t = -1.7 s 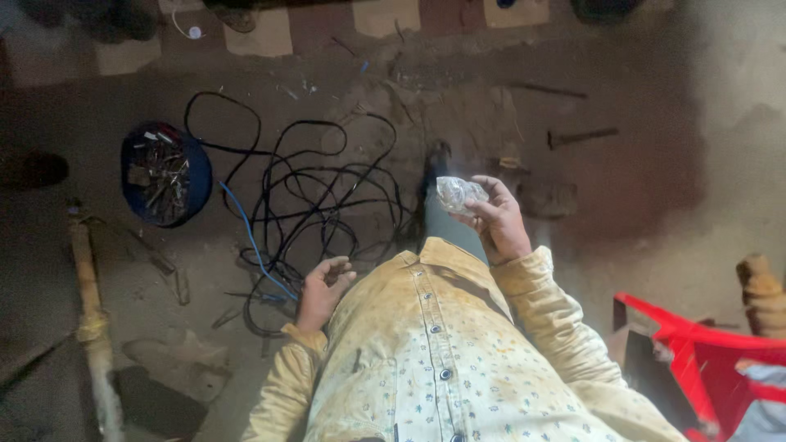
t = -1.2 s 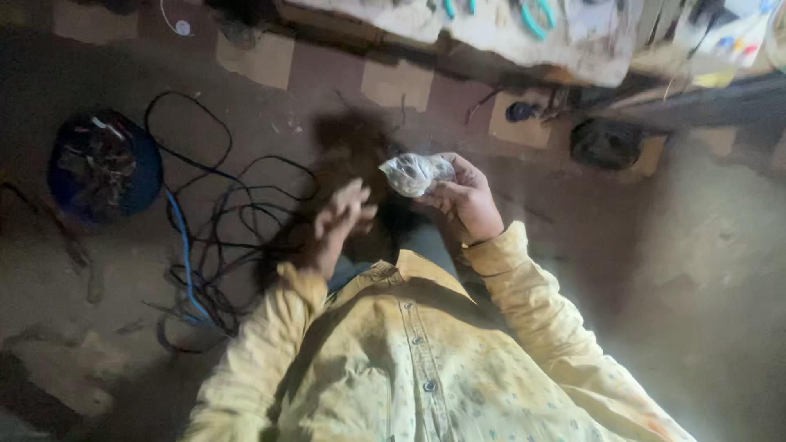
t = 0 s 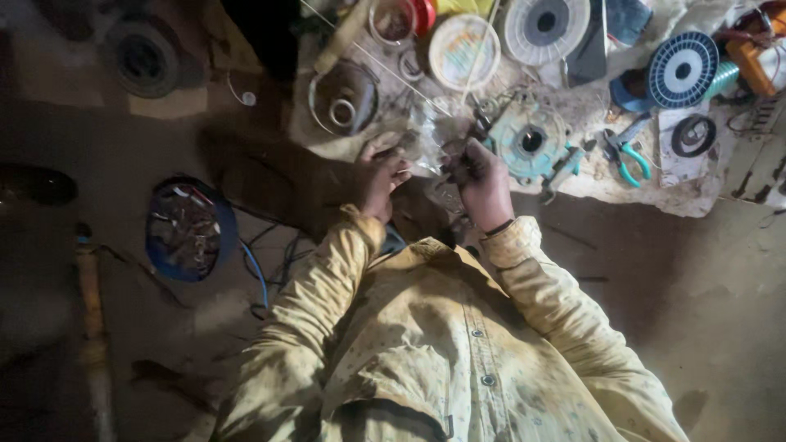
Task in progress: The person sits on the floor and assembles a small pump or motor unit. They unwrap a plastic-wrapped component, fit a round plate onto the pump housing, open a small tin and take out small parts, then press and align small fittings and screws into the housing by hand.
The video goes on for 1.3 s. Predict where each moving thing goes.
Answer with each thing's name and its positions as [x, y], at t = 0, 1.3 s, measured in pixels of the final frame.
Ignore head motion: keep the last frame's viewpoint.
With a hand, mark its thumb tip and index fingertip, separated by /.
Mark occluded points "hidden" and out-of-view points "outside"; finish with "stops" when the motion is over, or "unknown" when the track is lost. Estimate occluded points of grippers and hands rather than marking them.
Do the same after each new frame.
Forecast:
small clear plastic packet of parts: [415, 145] [407, 132]
right hand: [447, 162]/[450, 161] [408, 177]/[412, 134]

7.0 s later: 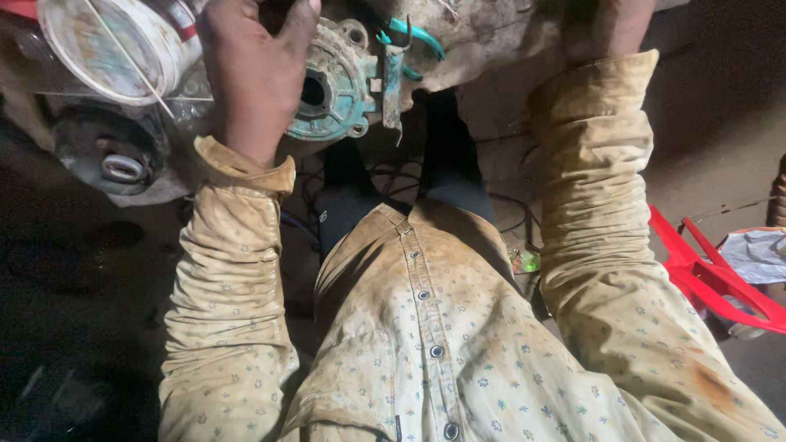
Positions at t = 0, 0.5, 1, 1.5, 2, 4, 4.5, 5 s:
black square gasket: hidden hidden outside [310, 88] [317, 87] [306, 93] stops
round metal plate with holes: hidden hidden hidden hidden hidden hidden [450, 112] [450, 149]
left hand: outside/[290, 2] [298, 51]/[289, 52] [306, 154]/[298, 149] [320, 140]/[299, 117] [340, 136]/[294, 90] [355, 147]/[322, 113] [424, 139]/[417, 111] [427, 146]/[427, 160]

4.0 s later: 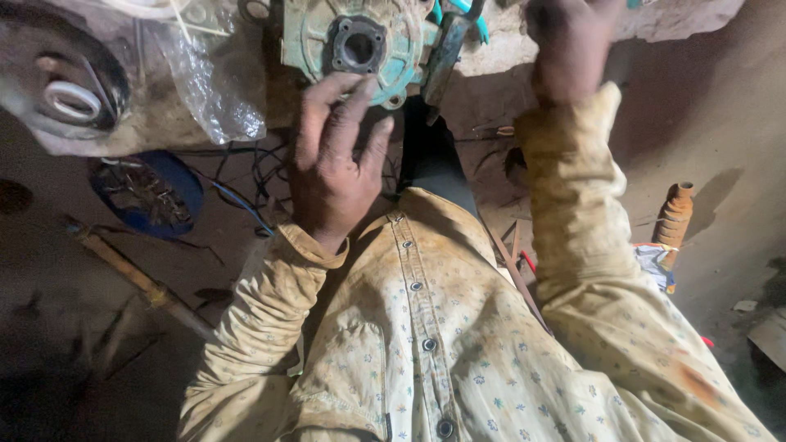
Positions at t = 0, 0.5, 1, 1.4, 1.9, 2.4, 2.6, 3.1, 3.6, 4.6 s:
round metal plate with holes: hidden [537, 89] [521, 128] [512, 135] [488, 144] [478, 152] [475, 153] [470, 156] [408, 124] [360, 61]
left hand: [392, 119]/[375, 73] [483, 118]/[503, 84] [480, 127]/[471, 143] [466, 126]/[465, 158] [419, 123]/[442, 149] [411, 159]/[426, 120] [419, 152]/[432, 128] [424, 157]/[434, 136] [381, 137]/[374, 135] [351, 116]/[349, 114]
right hand: outside [547, 111]/[543, 124] [542, 125]/[522, 134] [521, 132]/[510, 146] [502, 140]/[492, 151] [497, 148]/[485, 156] [492, 150]/[481, 159] [481, 149]/[473, 164] [440, 130]/[429, 134] [389, 88]/[399, 25]

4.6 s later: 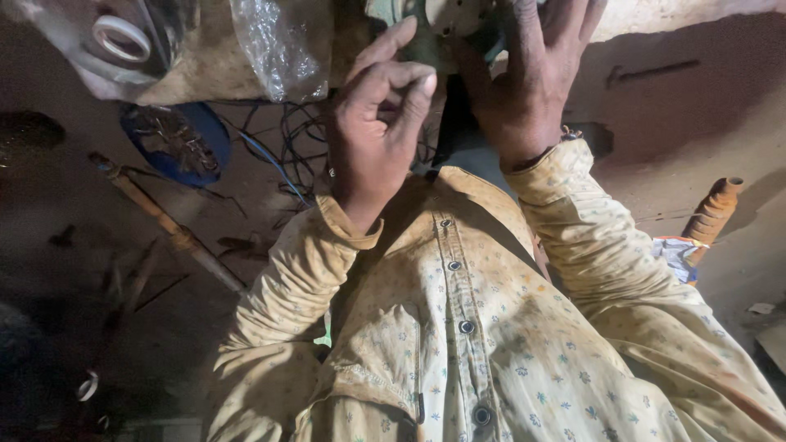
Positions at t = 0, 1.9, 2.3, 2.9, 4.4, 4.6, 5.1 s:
left hand: [427, 81]/[424, 78] [411, 113]/[399, 113] [401, 116]/[391, 112] [359, 106]/[351, 96] [284, 67]/[274, 45] [254, 71]/[246, 49] [274, 62]/[267, 40]

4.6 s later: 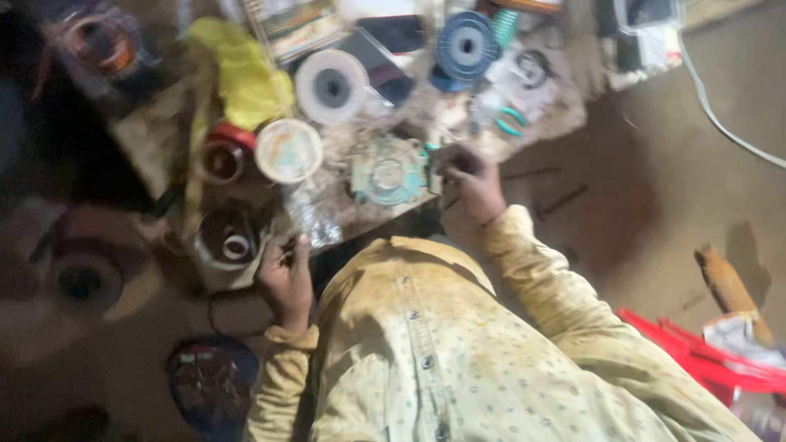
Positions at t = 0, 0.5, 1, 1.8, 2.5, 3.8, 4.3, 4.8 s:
left hand: [305, 238]/[300, 231] [316, 228]/[311, 220] [368, 218]/[346, 197] [375, 207]/[369, 196] [376, 233]/[370, 226] [327, 251]/[320, 247] [339, 276]/[331, 272] [417, 165]/[378, 117]
right hand: [447, 167]/[443, 152] [469, 174]/[468, 167] [490, 133]/[487, 127] [498, 160]/[496, 155] [439, 108]/[431, 105] unknown

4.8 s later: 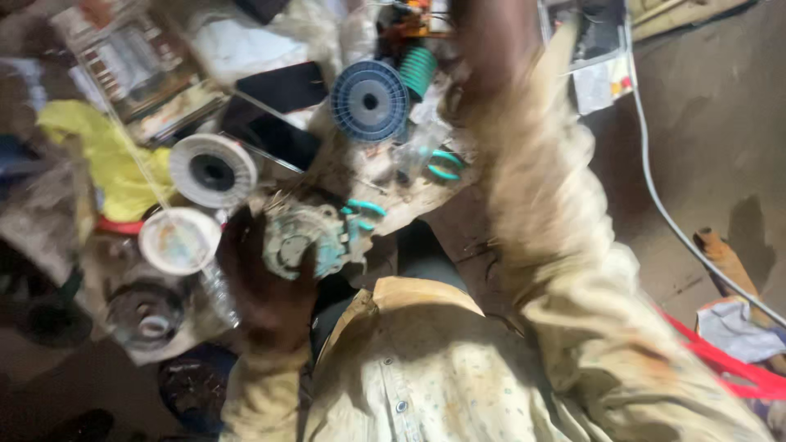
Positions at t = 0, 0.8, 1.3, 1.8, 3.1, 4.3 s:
small yellow grease tin: hidden [340, 275] [355, 288] [339, 277] [303, 292] [326, 315]
red tin lid: hidden [363, 267] [376, 287] [381, 276] [487, 146] hidden
left hand: [314, 253]/[256, 214] [334, 280]/[334, 244] [348, 282]/[352, 252] [322, 281]/[322, 247] [332, 299]/[280, 274] [325, 310]/[300, 299]
right hand: [374, 52]/outside [364, 308]/[354, 230] [370, 334]/[364, 251] [370, 306]/[384, 244] [411, 183]/[409, 178] [366, 372]/[333, 306]

